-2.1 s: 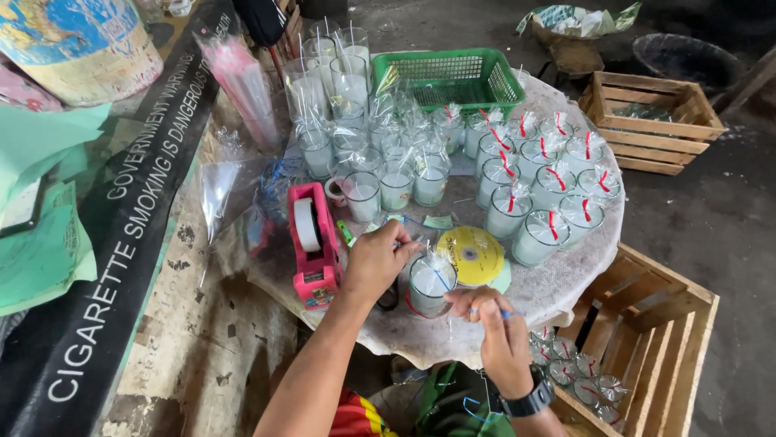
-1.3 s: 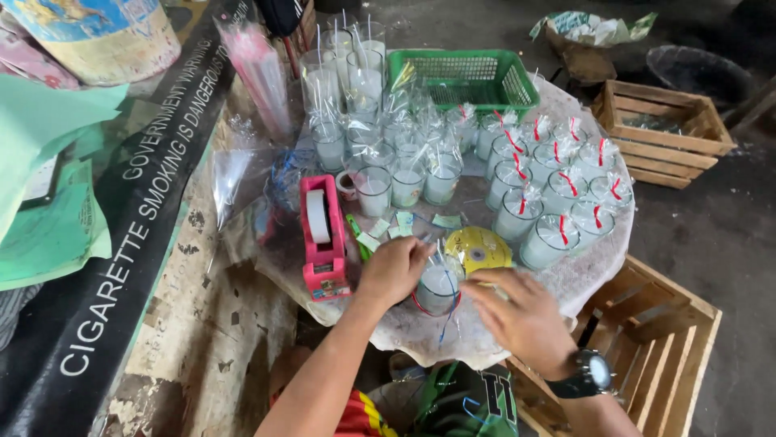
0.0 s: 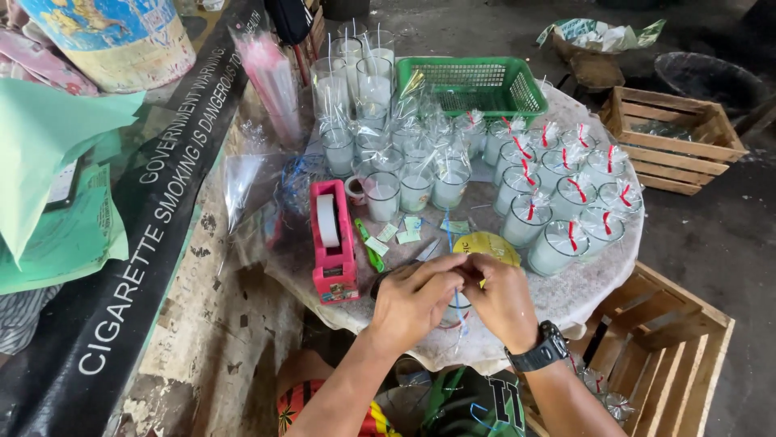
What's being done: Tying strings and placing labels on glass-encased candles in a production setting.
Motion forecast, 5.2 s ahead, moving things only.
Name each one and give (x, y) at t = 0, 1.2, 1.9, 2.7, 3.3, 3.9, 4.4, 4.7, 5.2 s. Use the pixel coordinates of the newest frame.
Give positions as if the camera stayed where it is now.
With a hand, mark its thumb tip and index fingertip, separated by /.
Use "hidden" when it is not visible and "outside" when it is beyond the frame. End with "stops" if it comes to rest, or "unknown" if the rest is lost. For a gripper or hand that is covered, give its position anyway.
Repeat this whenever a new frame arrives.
wrapped glass candle: (453, 311) (453, 311) (453, 311) (453, 311) (453, 311) (453, 311) (453, 311) (453, 311) (447, 280)
black-handled scissors: (400, 272) (400, 272) (400, 271) (400, 270) (393, 361) (427, 388) (453, 346) (429, 338) (408, 286)
blue string: (453, 269) (459, 269) (452, 288) (446, 275) (424, 281) (473, 264) (524, 284) hidden hidden
left hand: (456, 281)/(461, 286) (459, 268)/(452, 279) (432, 252)/(421, 253) (396, 302)/(406, 268) (396, 376)/(400, 346) (438, 418)/(451, 393) (460, 361)/(461, 353) (441, 354)/(435, 338) (394, 305)/(391, 304)
right hand: (463, 275)/(465, 276) (464, 282)/(467, 280) (493, 342)/(476, 340) (474, 300)/(468, 296) (427, 290)/(426, 275) (492, 268)/(486, 277) (519, 301)/(516, 311) (494, 358)/(487, 352) (456, 287)/(468, 239)

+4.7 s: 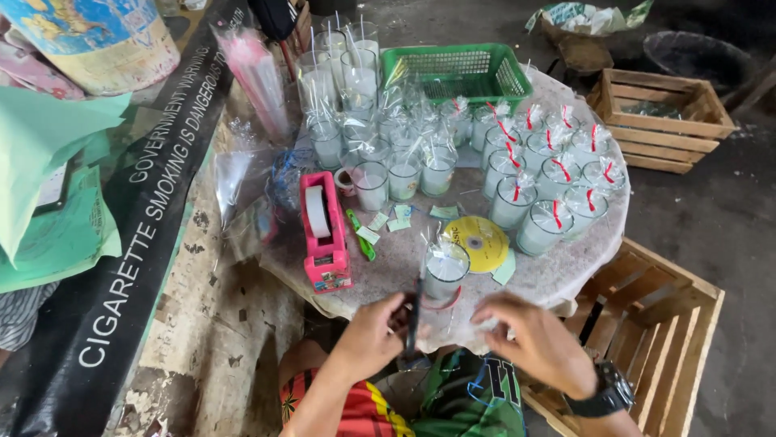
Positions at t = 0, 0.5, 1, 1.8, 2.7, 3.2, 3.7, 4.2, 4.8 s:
wrapped glass candle: (443, 272) (433, 260) (427, 255) (402, 234) (437, 255) stops
black-handled scissors: (412, 313) (395, 271) hidden hidden (373, 284) stops
red ribbon: (444, 305) (444, 305) (438, 285) (434, 259) (428, 261) (431, 268) (426, 260) (444, 282) (439, 242)
left hand: (430, 332)/(425, 318) (385, 291)/(383, 289) (441, 278)/(412, 227) (420, 253)/(384, 214) (412, 219)/(410, 214) (412, 245)/(414, 243) (419, 271)/(416, 263) (436, 276)/(435, 267) (432, 242)/(429, 244)
right hand: (483, 334)/(476, 329) (443, 268)/(453, 220) (436, 300)/(438, 290) (436, 306)/(434, 306) (434, 205)/(437, 202) (440, 237)/(443, 238) (455, 253)/(461, 254) (443, 272)/(448, 274) (451, 234)/(437, 222)

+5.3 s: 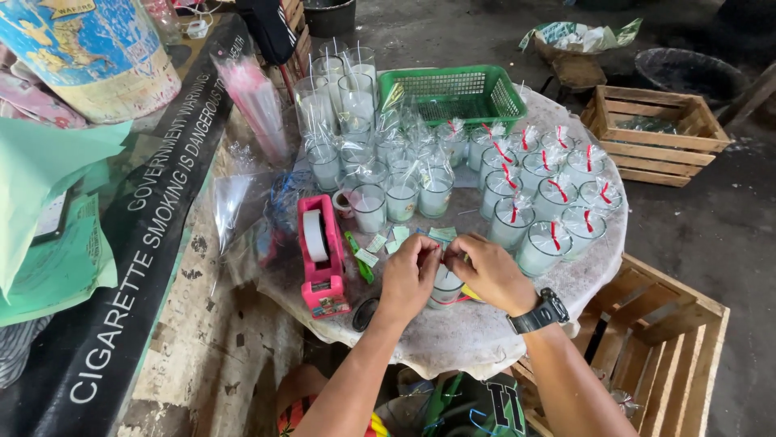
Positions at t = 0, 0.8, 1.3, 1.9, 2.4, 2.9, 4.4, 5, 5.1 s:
black-handled scissors: (366, 313) (366, 313) (366, 313) (366, 313) (366, 313) (366, 313) (442, 348) (441, 328) (436, 324)
red ribbon: (444, 262) (447, 263) (444, 262) (444, 277) (442, 278) (452, 299) (452, 265) stops
left hand: (438, 250)/(435, 252) (438, 257)/(437, 259) (438, 257)/(437, 261) (438, 297)/(430, 301) (437, 289)/(429, 307) (452, 307)/(443, 313) (447, 374)/(442, 363) (450, 355)/(451, 330) (450, 350)/(445, 327)
right hand: (452, 259)/(452, 257) (456, 256)/(452, 257) (457, 254)/(451, 255) (452, 255)/(457, 255) (444, 259)/(448, 259) (433, 252)/(440, 256) (471, 277)/(469, 274) (472, 278)/(472, 283) (469, 279)/(472, 282)

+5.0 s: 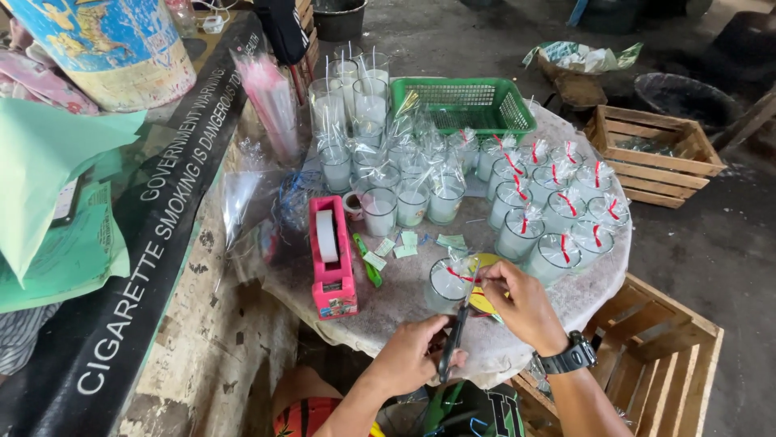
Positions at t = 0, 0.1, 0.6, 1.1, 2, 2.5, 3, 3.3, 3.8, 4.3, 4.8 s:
wrapped glass candle: (449, 285) (449, 285) (449, 285) (449, 285) (449, 285) (447, 282) (489, 156) (474, 174) stops
wrapped glass candle: (444, 200) (444, 200) (444, 200) (444, 200) (444, 200) (444, 200) (444, 200) (444, 200) (444, 200) (465, 211) (438, 277)
black-handled scissors: (456, 331) (451, 327) (452, 320) (397, 277) (416, 262) (400, 288) (419, 291) (418, 292) (420, 293) (414, 300) (405, 297)
red ribbon: (464, 277) (462, 276) (474, 292) (479, 297) stops
left hand: (462, 359)/(462, 334) (463, 354)/(458, 331) (462, 345)/(452, 324) (376, 315)/(387, 257) (388, 271)/(397, 267) (394, 317)/(381, 291) (414, 322)/(403, 276) (413, 318)/(403, 274) (412, 316)/(401, 273) (402, 331)/(395, 298) (396, 301)/(381, 295)
right hand: (485, 284)/(484, 288) (482, 285)/(484, 287) (479, 281)/(485, 286) (450, 263)/(443, 253) (458, 249)/(455, 252) (440, 297)/(436, 246) (485, 160)/(492, 130) (467, 184)/(470, 154) (454, 204)/(462, 174) (483, 174)/(485, 177) (467, 245)/(465, 246)

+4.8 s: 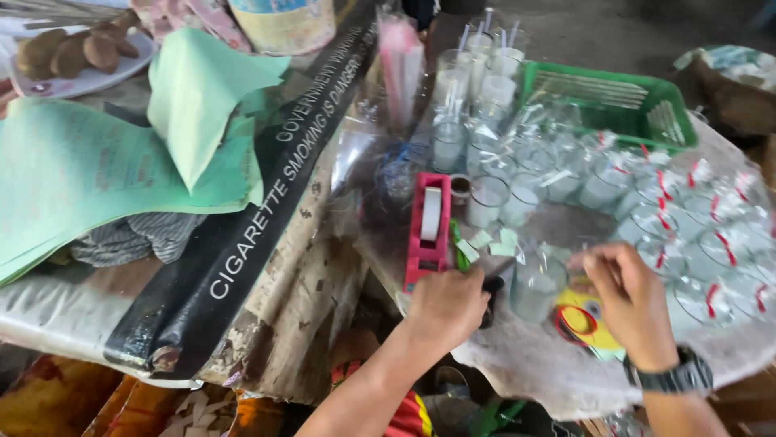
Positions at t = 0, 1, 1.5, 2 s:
wrapped glass candle: (537, 285) (534, 302) stops
blue string: hidden (393, 87) (556, 133) (541, 248)
left hand: (487, 297)/(472, 286) (401, 75)/(399, 79) (545, 133)/(533, 139) (500, 241)/(499, 241)
right hand: (589, 262)/(584, 262) (633, 251)/(641, 220) (551, 180)/(595, 103) (578, 300)/(590, 266)

